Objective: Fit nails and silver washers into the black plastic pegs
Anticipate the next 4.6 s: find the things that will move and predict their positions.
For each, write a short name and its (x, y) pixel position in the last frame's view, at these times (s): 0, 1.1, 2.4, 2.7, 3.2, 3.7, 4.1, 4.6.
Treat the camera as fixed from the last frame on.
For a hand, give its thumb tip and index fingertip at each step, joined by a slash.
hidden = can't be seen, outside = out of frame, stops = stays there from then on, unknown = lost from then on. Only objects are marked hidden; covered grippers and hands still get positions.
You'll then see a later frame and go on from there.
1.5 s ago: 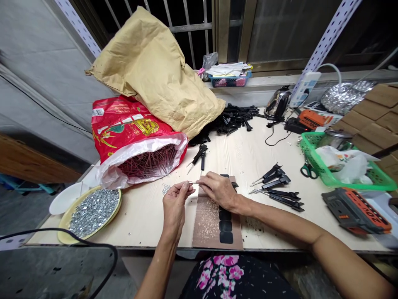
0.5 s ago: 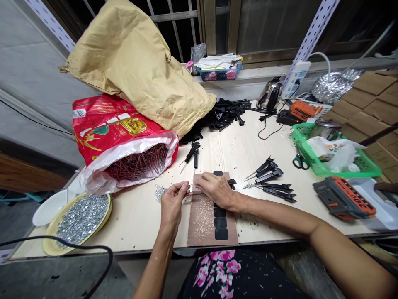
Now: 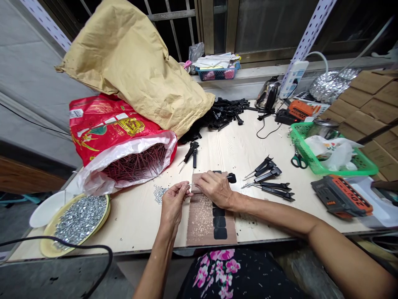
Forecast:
black plastic peg with nail: (216, 181) (216, 184) (239, 202) (239, 201) (238, 200) (237, 167) hidden hidden
black plastic peg with nail: (195, 156) (195, 156) (195, 156) (195, 156) (195, 156) (195, 156) (200, 158) (207, 163)
left hand: (190, 184)/(188, 183) (193, 183)/(192, 185) (200, 186)/(198, 180) (200, 187)/(198, 181) (199, 187)/(198, 180) (195, 189)/(196, 183) (140, 210)/(144, 206) (152, 188)/(156, 188)
right hand: (198, 184)/(198, 185) (200, 185)/(200, 185) (226, 192)/(228, 196) (225, 198)/(228, 203) (223, 206)/(227, 208) (219, 170)/(222, 170) (192, 169)/(195, 170) (193, 165)/(185, 162)

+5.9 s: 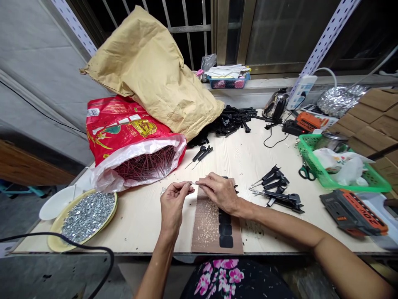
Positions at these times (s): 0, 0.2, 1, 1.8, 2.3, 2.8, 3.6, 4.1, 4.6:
black plastic peg with nail: (218, 184) (218, 186) (223, 188) (225, 186) (225, 186) (225, 185) (224, 184) (225, 187) (232, 191)
left hand: (189, 184)/(187, 184) (191, 187)/(189, 183) (196, 189)/(196, 189) (199, 188)/(199, 187) (201, 188)/(200, 190) (201, 187)/(199, 187) (202, 184)/(200, 185) (203, 185)/(202, 186) (210, 189)/(209, 192)
right hand: (202, 187)/(196, 184) (203, 187)/(198, 185) (207, 190)/(206, 189) (207, 188)/(210, 188) (209, 188)/(209, 190) (209, 186)/(209, 185) (210, 184)/(210, 186) (209, 186)/(209, 186) (215, 187)/(218, 191)

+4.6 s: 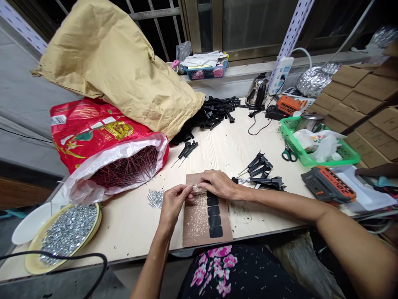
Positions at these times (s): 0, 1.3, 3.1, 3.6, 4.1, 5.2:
black plastic peg with nail: (218, 184) (234, 188) hidden hidden hidden hidden
bunch of black pegs with nails: (262, 172) (262, 172) (264, 158) (373, 176) hidden hidden
black plastic peg with nail: (190, 149) (190, 149) (190, 149) (190, 149) (190, 149) (208, 157)
right hand: (199, 183)/(203, 186) (218, 190)/(221, 193) (248, 167)/(249, 162) (344, 161)/(348, 158) (328, 203)/(327, 184) (191, 161)/(188, 161)

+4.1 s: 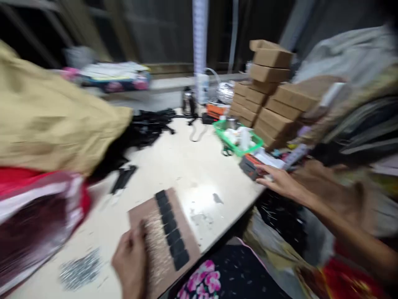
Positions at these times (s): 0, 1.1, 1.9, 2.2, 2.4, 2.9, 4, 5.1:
black plastic peg with nail: (127, 178) (140, 187) (129, 230) (136, 224) (141, 224) (151, 217) (167, 216) (183, 204)
right hand: (253, 182)/(248, 168) (122, 199)/(118, 200) (113, 240)/(97, 245) (116, 238)/(101, 242) (119, 238)/(111, 238) (128, 232)/(132, 231) (149, 224)/(146, 225) (173, 221)/(176, 227)

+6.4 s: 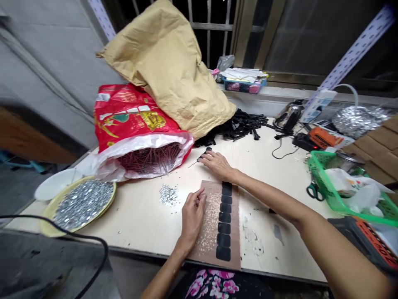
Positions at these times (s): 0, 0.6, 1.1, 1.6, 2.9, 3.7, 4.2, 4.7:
black plastic peg with nail: (205, 155) (228, 167) (215, 192) (196, 201) (204, 201) (209, 202) (242, 192) (248, 201)
left hand: (201, 196)/(201, 189) (158, 203)/(162, 200) (156, 204)/(156, 206) (160, 204)/(159, 202) (173, 202)/(171, 197) (183, 200)/(181, 197) (202, 199)/(199, 191) (212, 200)/(207, 192)
right hand: (206, 165)/(202, 163) (214, 166)/(210, 166) (198, 197)/(191, 194) (177, 209)/(169, 207) (185, 203)/(184, 202) (189, 202)/(191, 200) (227, 190)/(225, 189) (241, 202)/(239, 208)

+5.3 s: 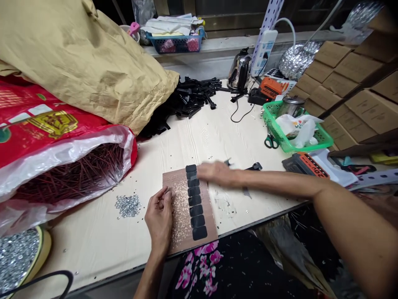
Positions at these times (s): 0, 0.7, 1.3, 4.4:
black plastic peg with nail: (215, 170) (251, 172) (264, 188) hidden
right hand: (202, 181)/(205, 188) (235, 170)/(232, 171) (249, 186)/(244, 185) (191, 82)/(195, 85)

